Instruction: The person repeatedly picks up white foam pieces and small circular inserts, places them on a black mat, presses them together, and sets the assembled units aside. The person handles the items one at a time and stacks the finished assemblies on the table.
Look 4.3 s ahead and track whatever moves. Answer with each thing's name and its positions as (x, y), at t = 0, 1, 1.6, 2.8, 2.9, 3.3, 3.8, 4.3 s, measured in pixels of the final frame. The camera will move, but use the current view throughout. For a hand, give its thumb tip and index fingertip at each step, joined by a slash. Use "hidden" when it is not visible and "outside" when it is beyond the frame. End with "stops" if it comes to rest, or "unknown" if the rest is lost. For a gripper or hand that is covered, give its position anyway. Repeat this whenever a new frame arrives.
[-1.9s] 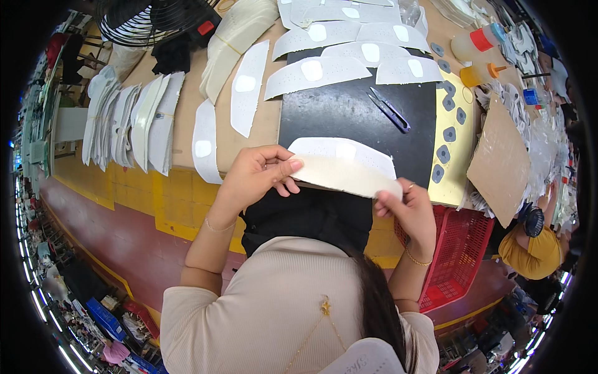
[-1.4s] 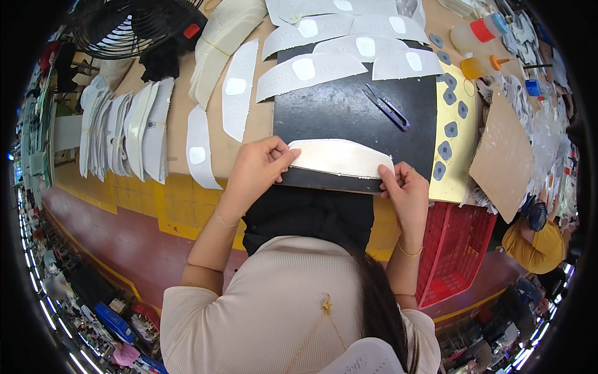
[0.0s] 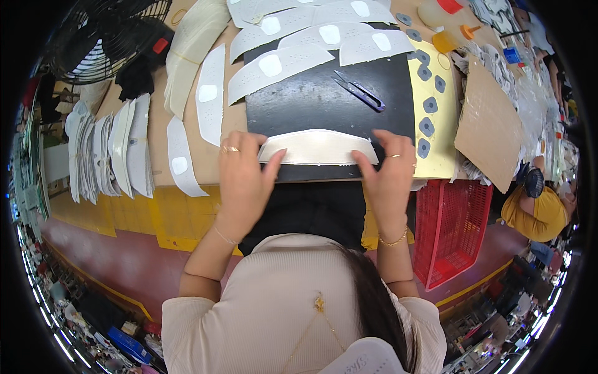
white curved piece with round patch: hidden hidden (312, 150) (117, 146) stops
cream curved foam strip: (318, 148) (329, 145) (342, 151) (347, 146) (351, 143) (344, 143) (342, 146) (341, 146)
left hand: (278, 153)/(266, 138) (307, 168)/(303, 130) (310, 163)/(305, 127) (119, 171)/(108, 162) (130, 162)/(113, 158) (234, 49)/(227, 34) (270, 4)/(257, 2) outside
right hand: (357, 154)/(373, 136) (350, 177)/(372, 142) (353, 179)/(353, 178) (389, 146)/(390, 138) (392, 144)/(392, 136) (380, 141)/(381, 136) (376, 145)/(378, 141) (375, 145)/(378, 140)

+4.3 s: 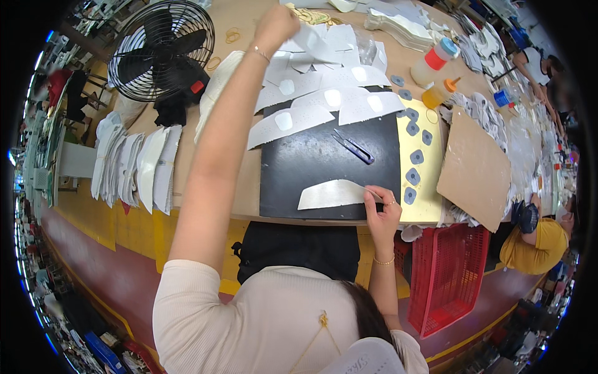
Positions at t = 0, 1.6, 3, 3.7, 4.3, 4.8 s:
cream curved foam strip: (337, 194) (317, 198) (317, 191) (348, 190) (323, 194) (324, 197)
white curved piece with round patch: (313, 43) (314, 187) hidden hidden hidden hidden
left hand: (297, 28)/(295, 27) (286, 194)/(281, 203) (287, 193)/(279, 200) (300, 208)/(300, 174) (309, 222)/(312, 185) (321, 210)/(314, 175)
right hand: (366, 193)/(369, 189) (361, 204)/(366, 201) (355, 197)/(363, 194) (302, 207)/(304, 174) (329, 224)/(338, 188) (370, 222)/(399, 198)

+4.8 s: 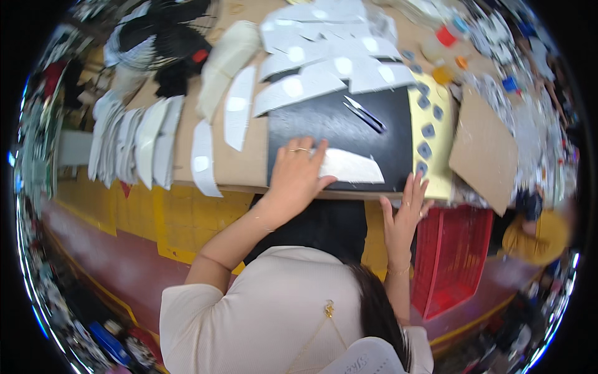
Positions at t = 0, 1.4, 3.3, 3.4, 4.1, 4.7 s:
cream curved foam strip: (342, 165) (151, 135) stops
bunch of cream foam strips: hidden (237, 51) (235, 146) (243, 146) (330, 161) (312, 171)
left hand: (332, 183)/(327, 146) (220, 105)/(203, 92) (229, 71)/(219, 76) (228, 71)/(225, 79) (339, 196)/(348, 157) (322, 151)/(338, 152)
right hand: (382, 198)/(412, 175) (268, 134)/(262, 116) (248, 159)/(242, 141) (283, 160)/(276, 141) (340, 197)/(363, 143) (341, 213)/(356, 202)

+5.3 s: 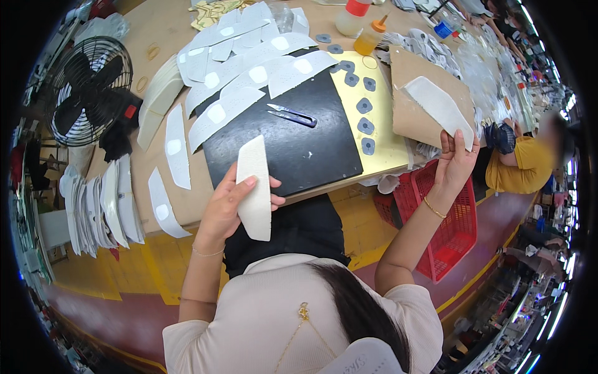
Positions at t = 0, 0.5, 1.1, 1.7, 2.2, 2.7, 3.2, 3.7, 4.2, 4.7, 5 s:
bunch of cream foam strips: (254, 187) (249, 199) (250, 181) (234, 188) (228, 192) (229, 193) (229, 193) (234, 216) (228, 197) (228, 207) (229, 205)
cream curved foam strip: (441, 108) (313, 99) (305, 103) stops
left hand: (254, 176)/(259, 159) (259, 189)/(263, 169) (262, 203)/(255, 159) (260, 210)/(263, 186) (256, 204)/(259, 174) (253, 204)/(261, 176) (255, 200)/(264, 175) (261, 206)/(260, 185) (267, 209)/(264, 185) (238, 191)/(245, 189) (260, 202)/(263, 197)
right hand: (459, 130)/(468, 127) (341, 90)/(358, 70) (277, 182)/(268, 165) (288, 198)/(300, 199) (266, 193)/(268, 188) (270, 189)/(274, 187) (273, 187)/(275, 188) (267, 193)/(271, 193) (270, 194)/(275, 194) (276, 198)/(282, 195) (265, 197)/(276, 190)

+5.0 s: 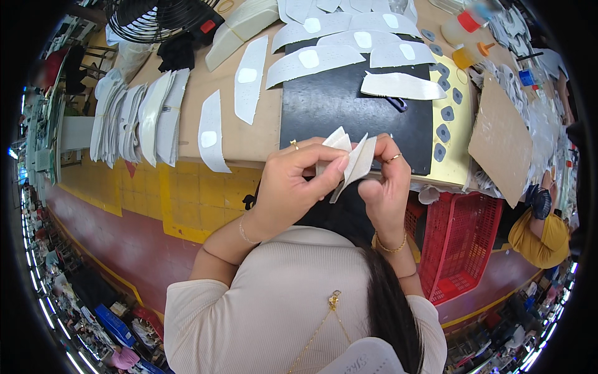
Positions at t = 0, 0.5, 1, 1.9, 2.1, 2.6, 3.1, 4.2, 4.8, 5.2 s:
bunch of cream foam strips: (338, 154) (302, 120) (164, 111) outside (243, 5) (242, 10) stops
off-white curved foam strip: (359, 161) (382, 163) (436, 182) (406, 179) (422, 180) (386, 150) (394, 143) (356, 147) (357, 194) (387, 148)
left hand: (342, 164)/(345, 160) (248, 103)/(259, 97) (107, 116)/(119, 98) outside (247, 19)/(264, 4) (392, 146)/(395, 120) (373, 146)/(392, 130) (371, 166)/(395, 159) (379, 156)/(383, 136) (375, 148)/(394, 125)
right hand: (354, 161)/(360, 159) (415, 178)/(421, 188) (468, 189)/(467, 192) (436, 185)/(438, 193) (447, 186)/(446, 191) (411, 139)/(412, 125) (405, 148)/(412, 139) (399, 171)/(401, 163) (428, 151)/(436, 144) (389, 145)/(392, 140)

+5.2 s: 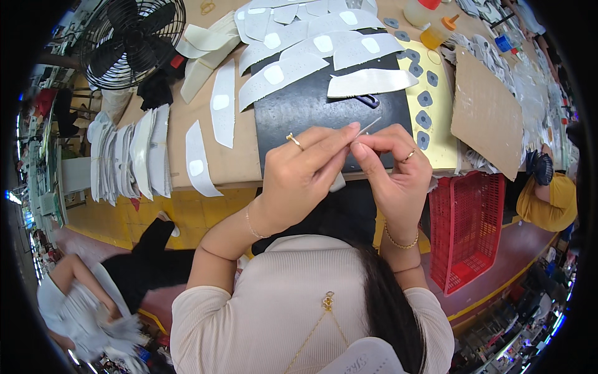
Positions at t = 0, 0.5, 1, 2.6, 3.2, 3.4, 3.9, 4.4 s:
off-white curved foam strip: (353, 150) (349, 184) (346, 146) (293, 163) (366, 195) (348, 175) (328, 163) (327, 165)
white curved piece with round patch: hidden hidden hidden hidden (248, 24) (248, 24) (248, 24) (261, 28)
left hand: (342, 151)/(355, 125) (343, 160)/(354, 139) (326, 139)/(334, 136) (283, 166)/(283, 126) (348, 199)/(375, 184) (318, 172)/(335, 148) (254, 7)/(250, 3) (263, 24)/(250, 20)
right hand: (354, 147)/(357, 141) (356, 156)/(358, 153) (352, 147)/(364, 151) (425, 174)/(431, 175) (396, 207)/(394, 159) (364, 185)/(360, 170) (353, 157)/(353, 151) (352, 159)/(352, 151)

